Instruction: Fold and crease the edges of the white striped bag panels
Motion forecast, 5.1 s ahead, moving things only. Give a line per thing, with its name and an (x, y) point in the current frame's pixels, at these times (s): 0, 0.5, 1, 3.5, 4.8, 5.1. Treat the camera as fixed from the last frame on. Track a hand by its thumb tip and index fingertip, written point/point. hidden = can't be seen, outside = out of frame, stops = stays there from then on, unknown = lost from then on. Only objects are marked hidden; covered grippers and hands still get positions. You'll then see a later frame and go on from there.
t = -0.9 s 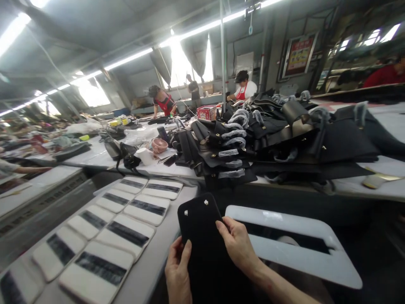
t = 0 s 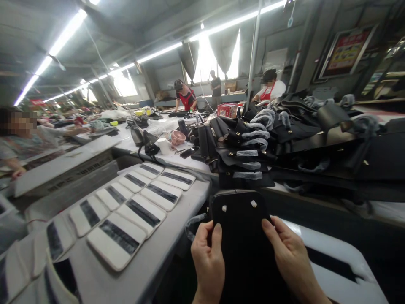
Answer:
black leather bag with studded base panel: (244, 251) (262, 259) (245, 253) (240, 240) (233, 258) (234, 263)
left hand: (218, 227)/(219, 228) (240, 231)/(232, 221) (225, 216)/(224, 219) (223, 210)/(222, 216) (238, 228)/(252, 212) (242, 235)/(255, 218)
right hand: (262, 223)/(255, 221) (288, 246)/(276, 237) (265, 244)/(259, 236) (263, 243)/(257, 236) (248, 234)/(238, 233) (252, 262)/(239, 255)

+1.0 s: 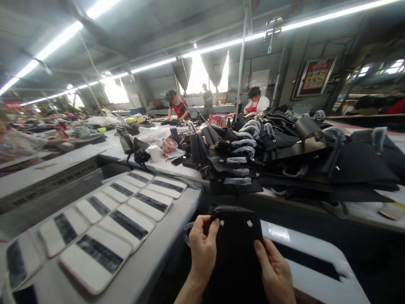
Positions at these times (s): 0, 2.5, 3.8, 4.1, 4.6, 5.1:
black leather bag with studded base panel: (235, 258) (231, 244) (224, 262) (225, 267) (231, 276) outside
left hand: (216, 220)/(215, 224) (214, 215)/(213, 221) (229, 231)/(241, 215) (232, 239)/(245, 221) (233, 254)/(237, 216) (231, 244)/(236, 213)
right hand: (255, 246)/(250, 239) (252, 245)/(247, 239) (238, 237)/(228, 236) (242, 263)/(229, 257) outside/(228, 300) outside

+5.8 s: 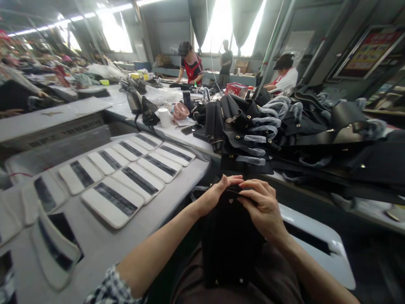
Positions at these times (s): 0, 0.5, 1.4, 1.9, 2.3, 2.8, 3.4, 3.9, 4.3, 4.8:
black leather bag with studded base panel: (230, 236) (228, 236) (240, 230) (236, 221) (229, 219) (224, 223) (227, 233) (223, 233) (221, 232) (236, 232)
left hand: (226, 176)/(245, 183) (239, 188)/(246, 184) (225, 185)/(226, 180) (223, 186)/(222, 179) (213, 204)/(204, 198) unknown
right hand: (240, 195)/(238, 196) (239, 194)/(235, 195) (253, 209)/(254, 221) (254, 204)/(257, 220) (251, 210)/(248, 216) (242, 220)/(243, 234) (247, 242)/(241, 243) (243, 242)/(238, 236) (248, 239)/(243, 240) (253, 204)/(250, 210)

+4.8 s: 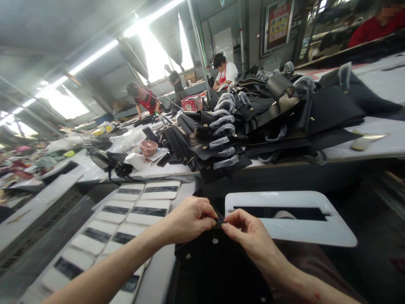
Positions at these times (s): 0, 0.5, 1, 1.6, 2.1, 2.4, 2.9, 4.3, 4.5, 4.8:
black leather bag with studded base panel: (216, 267) (224, 263) (218, 267) (218, 269) (222, 271) (225, 271) (220, 266) (205, 276) outside outside
left hand: (213, 223)/(219, 226) (223, 221)/(227, 225) (218, 224)/(222, 226) (220, 224)/(222, 226) (223, 223)/(224, 226) (223, 221)/(224, 222) (219, 220)/(221, 219) (187, 235)/(183, 240) (121, 267)/(121, 264) unknown
right hand: (223, 225)/(227, 229) (233, 226)/(236, 229) (227, 227)/(230, 233) (229, 224)/(231, 231) (228, 223)/(231, 230) (227, 221)/(231, 228) (225, 231)/(226, 233) (235, 280)/(230, 248) (255, 286)/(240, 255) (232, 247)/(226, 228)

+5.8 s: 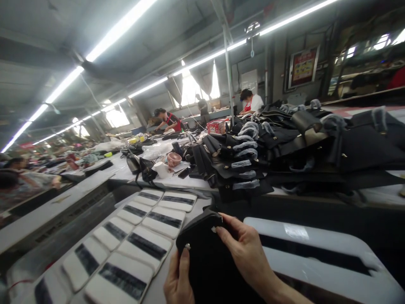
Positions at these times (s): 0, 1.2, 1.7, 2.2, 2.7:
black leather bag with studded base panel: (214, 263) (242, 282) (245, 286) stops
left hand: (184, 251)/(186, 244) (228, 255)/(238, 238) (230, 261)/(235, 251) (230, 261)/(235, 254) (233, 258)/(237, 251)
right hand: (216, 228)/(214, 214) (247, 241)/(239, 232) (250, 243)/(241, 239) (247, 242)/(241, 243) (248, 244)/(244, 248)

